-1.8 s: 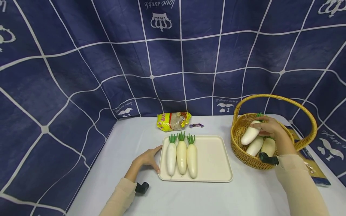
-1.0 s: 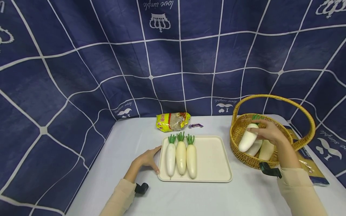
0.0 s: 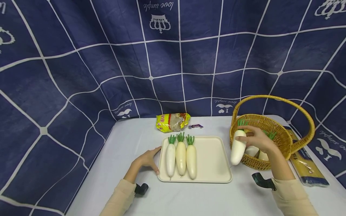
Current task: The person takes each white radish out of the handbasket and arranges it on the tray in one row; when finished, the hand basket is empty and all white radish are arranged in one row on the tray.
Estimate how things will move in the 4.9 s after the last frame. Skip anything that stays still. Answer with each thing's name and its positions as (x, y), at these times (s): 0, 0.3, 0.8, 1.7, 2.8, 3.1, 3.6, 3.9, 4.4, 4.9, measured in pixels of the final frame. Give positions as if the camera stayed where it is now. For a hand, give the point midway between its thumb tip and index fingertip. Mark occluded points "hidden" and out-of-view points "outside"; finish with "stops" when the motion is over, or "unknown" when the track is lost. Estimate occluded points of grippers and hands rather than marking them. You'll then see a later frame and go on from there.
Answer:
white radish with green top: (238, 146) (234, 148) (225, 151) (212, 156) (204, 159) (201, 160) stops
right hand: (237, 134) (232, 135) (221, 139) (208, 145) (198, 149) (196, 149) (196, 148) (199, 147) (212, 138) (232, 129)

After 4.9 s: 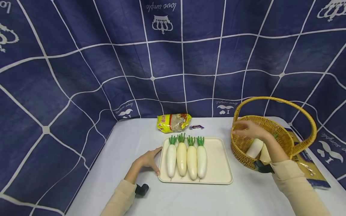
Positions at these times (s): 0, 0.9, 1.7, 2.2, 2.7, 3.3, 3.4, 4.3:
white radish with green top: (255, 148) (255, 148) (255, 148) (253, 147) (251, 147) (250, 147) (250, 145) (248, 134)
right hand: (233, 130) (250, 126) (247, 129) (248, 127) unknown

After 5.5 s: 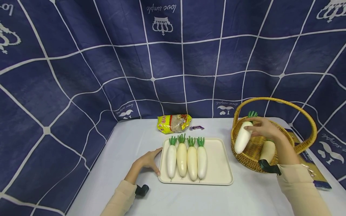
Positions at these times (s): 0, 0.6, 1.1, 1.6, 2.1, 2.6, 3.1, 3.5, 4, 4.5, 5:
white radish with green top: (243, 137) (235, 142) (228, 146) (223, 148) (218, 153) (215, 158) (213, 160) stops
right hand: (245, 125) (236, 130) (228, 134) (222, 137) (215, 141) (212, 146) (208, 148) stops

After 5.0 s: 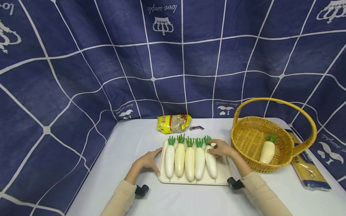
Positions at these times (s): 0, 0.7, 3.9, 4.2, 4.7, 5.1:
cream radish with green top: (268, 152) (268, 152) hidden (258, 141) (254, 139) (250, 140)
right hand: (207, 149) (230, 128) unknown

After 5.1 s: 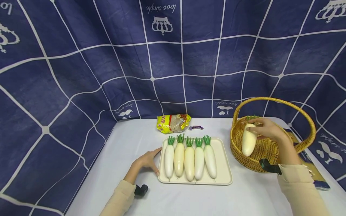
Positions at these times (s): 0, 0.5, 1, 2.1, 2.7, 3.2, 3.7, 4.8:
cream radish with green top: (249, 140) (244, 144) (235, 149) (222, 154) (221, 159) stops
right hand: (248, 126) (242, 130) (232, 134) (215, 141) (215, 146) (215, 148) stops

